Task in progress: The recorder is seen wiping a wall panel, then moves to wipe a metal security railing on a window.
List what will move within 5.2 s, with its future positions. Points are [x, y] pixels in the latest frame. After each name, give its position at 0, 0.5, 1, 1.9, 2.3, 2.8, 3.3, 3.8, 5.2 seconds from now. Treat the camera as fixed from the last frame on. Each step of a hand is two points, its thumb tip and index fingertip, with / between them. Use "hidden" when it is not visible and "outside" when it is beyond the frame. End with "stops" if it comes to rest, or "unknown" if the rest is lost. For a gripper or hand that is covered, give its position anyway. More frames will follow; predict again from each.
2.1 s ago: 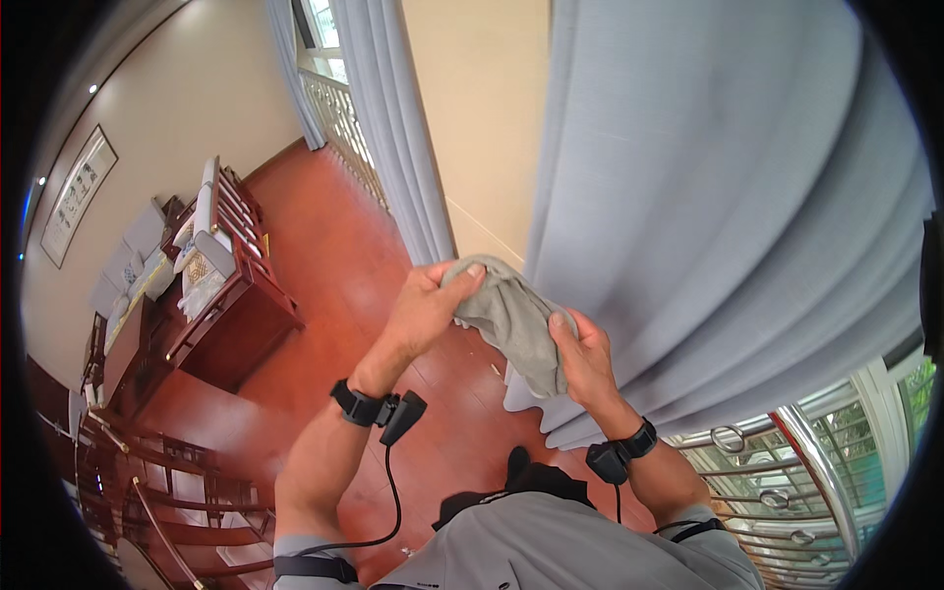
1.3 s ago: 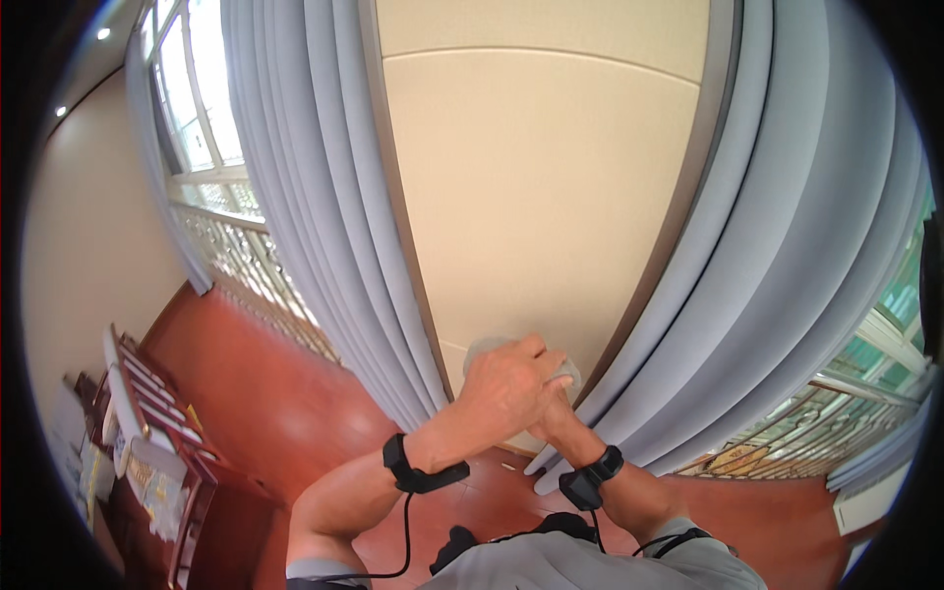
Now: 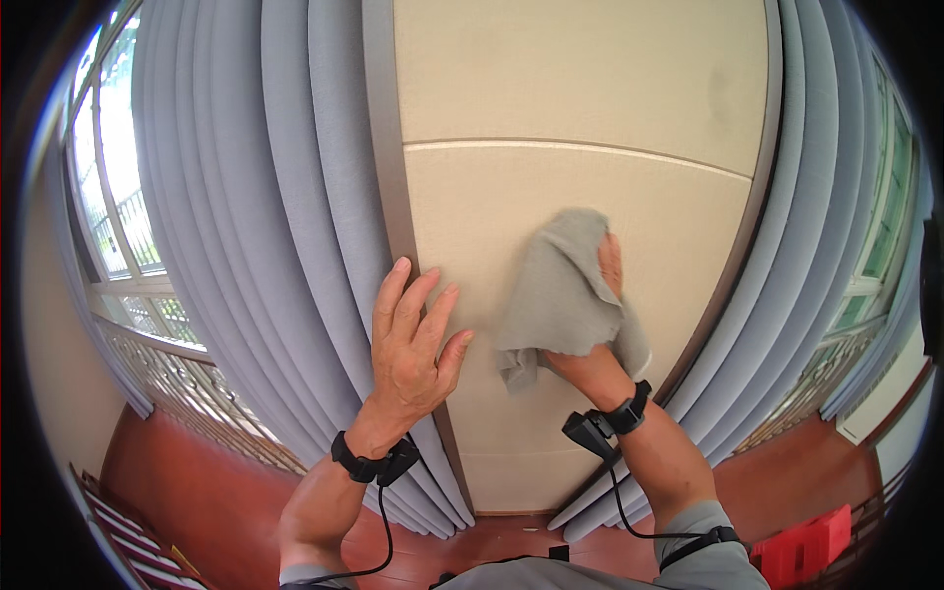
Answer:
gray cleaning cloth: [561, 292] [531, 254] [689, 300] [691, 325] [608, 281] [441, 332] [479, 391] [488, 379] [526, 439]
left hand: [465, 332]/[452, 292] [475, 328]/[469, 286] [482, 314]/[487, 283] [466, 323]/[477, 302] [429, 337]/[406, 295] [438, 400]/[429, 368] [466, 445]/[458, 434] [452, 408]/[445, 398] [508, 433]/[527, 416]
right hand: [523, 308]/[559, 243] [509, 251]/[505, 201] [673, 300]/[707, 277] [659, 330]/[681, 308] [559, 297]/[598, 245] [422, 347]/[430, 282] [445, 424]/[426, 409] [461, 404]/[444, 388] [495, 442]/[507, 417]

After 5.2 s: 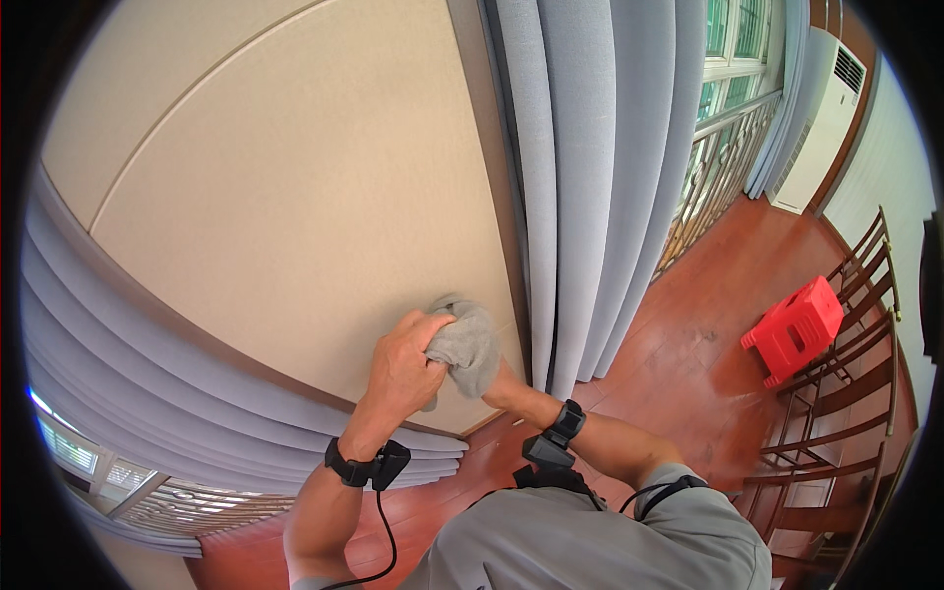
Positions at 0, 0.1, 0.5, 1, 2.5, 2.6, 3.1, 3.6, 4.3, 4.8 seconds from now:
gray cleaning cloth: [466, 342] [473, 338] [495, 249] [473, 201] [334, 350] [337, 361] [459, 349] [451, 369] [446, 374] [517, 331]
left hand: [443, 348]/[450, 318] [443, 352]/[448, 324] [342, 341]/[334, 312] [228, 325]/[215, 297] [264, 314]/[265, 304] [262, 315]/[263, 301] [247, 322]/[242, 299] [249, 317]/[249, 296] [262, 321]/[266, 303] [250, 323]/[254, 304]
right hand: [440, 362]/[435, 330] [457, 347]/[452, 321] [498, 234]/[494, 216] [457, 215]/[473, 191] [321, 392]/[307, 366] [332, 393]/[318, 375] [448, 375]/[443, 358] [443, 374]/[449, 365] [453, 381]/[452, 369] [528, 332]/[533, 317]

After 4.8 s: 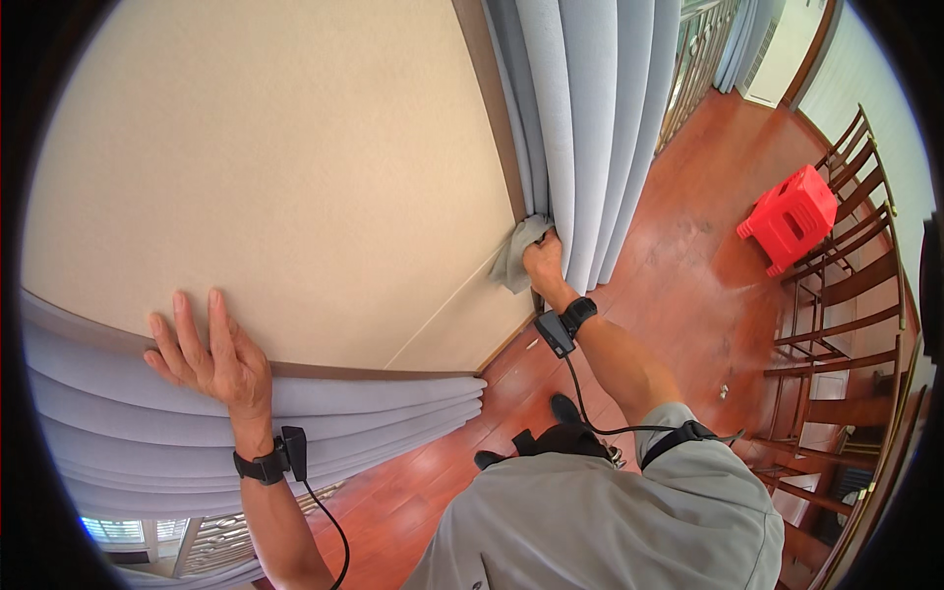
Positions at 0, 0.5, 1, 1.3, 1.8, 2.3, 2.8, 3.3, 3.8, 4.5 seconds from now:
gray cleaning cloth: [519, 246] [513, 197] [494, 98] [475, 10] [284, 16] [139, 201] [308, 278] [335, 124] [305, 24] [145, 199]
left hand: [219, 312]/[215, 287] [217, 312]/[215, 285] [229, 307]/[229, 284] [233, 309]/[237, 282] [242, 296]/[245, 273] [228, 351]/[212, 339] [240, 344]/[220, 332] [239, 307]/[222, 287] [208, 308]/[165, 297] [242, 317]/[219, 315]
right hand: [531, 245]/[532, 228] [526, 185]/[524, 172] [502, 82]/[512, 70] outside [295, 34]/[270, 16] [156, 267]/[125, 270] [325, 317]/[303, 317] [358, 134]/[331, 126] [321, 18]/outside [158, 243]/[130, 247]

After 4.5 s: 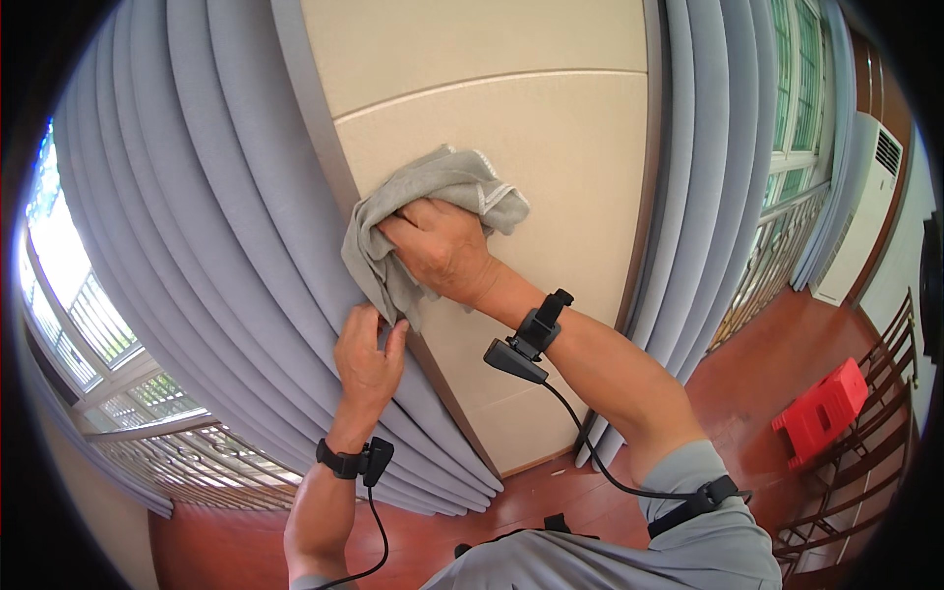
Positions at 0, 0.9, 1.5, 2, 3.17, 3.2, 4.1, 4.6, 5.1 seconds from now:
gray cleaning cloth: [413, 199] [477, 269] [504, 329] [456, 393] [550, 393] [548, 395] [453, 409] [455, 435] [491, 452]
left hand: [402, 326]/[387, 313] [433, 344]/[427, 331] [438, 348]/[435, 333] [436, 369]/[436, 355] [413, 353]/[412, 351] [413, 353]/[412, 350] [431, 419]/[431, 408] [431, 440]/[433, 428] [418, 437]/[421, 424]
right hand: [400, 234]/[381, 219] [466, 290]/[459, 278] [504, 333]/[512, 325] [459, 394]/[466, 385] [566, 386]/[565, 382] [563, 389]/[563, 386] [456, 411]/[456, 404] [459, 435]/[461, 428] [493, 451]/[492, 449]

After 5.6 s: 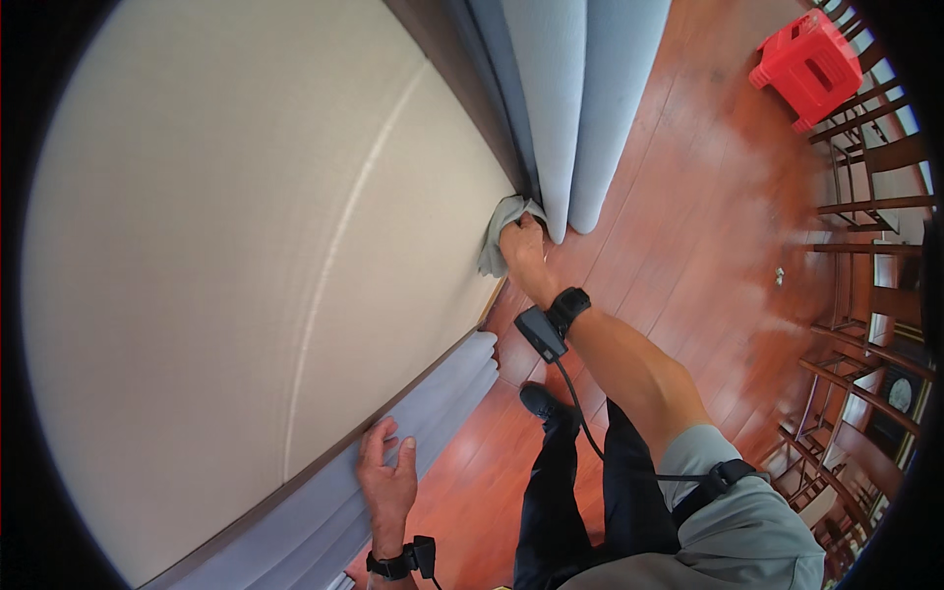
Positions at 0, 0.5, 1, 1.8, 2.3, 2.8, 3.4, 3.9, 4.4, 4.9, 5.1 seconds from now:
gray cleaning cloth: [503, 226] [364, 279] [447, 204] [521, 227] [516, 160] outside hidden hidden hidden hidden hidden
left hand: [405, 443]/[389, 421] [347, 457]/[327, 433] [337, 449]/[323, 431] [350, 437]/[342, 426] [363, 419]/[343, 397] [280, 553]/[249, 528] unknown
right hand: [515, 218]/[499, 214] [370, 322]/[370, 267] [444, 198]/[452, 180] [524, 245]/[528, 227] [536, 140]/[529, 138] outside unknown

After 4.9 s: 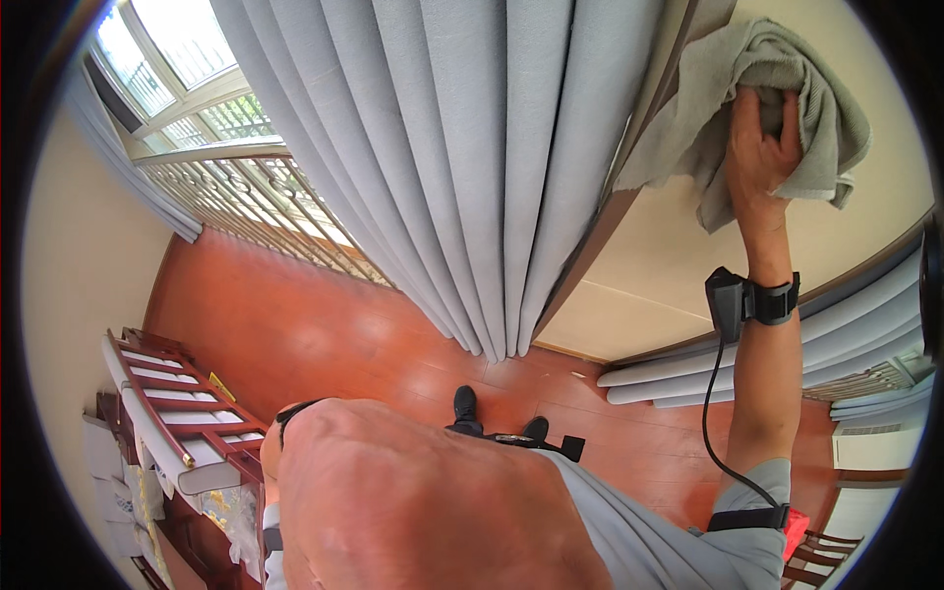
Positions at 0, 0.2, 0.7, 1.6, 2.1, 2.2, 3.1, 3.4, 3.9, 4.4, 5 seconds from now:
gray cleaning cloth: [745, 103] [727, 108] [705, 137] [672, 141] [635, 208] [630, 208] hidden outside [851, 121] [753, 143] [760, 119]
right hand: [737, 102]/[729, 67] [728, 111]/[721, 76] [705, 126]/[715, 103] [667, 124]/[676, 99] [605, 214]/[605, 187] [602, 216]/[598, 184] unknown

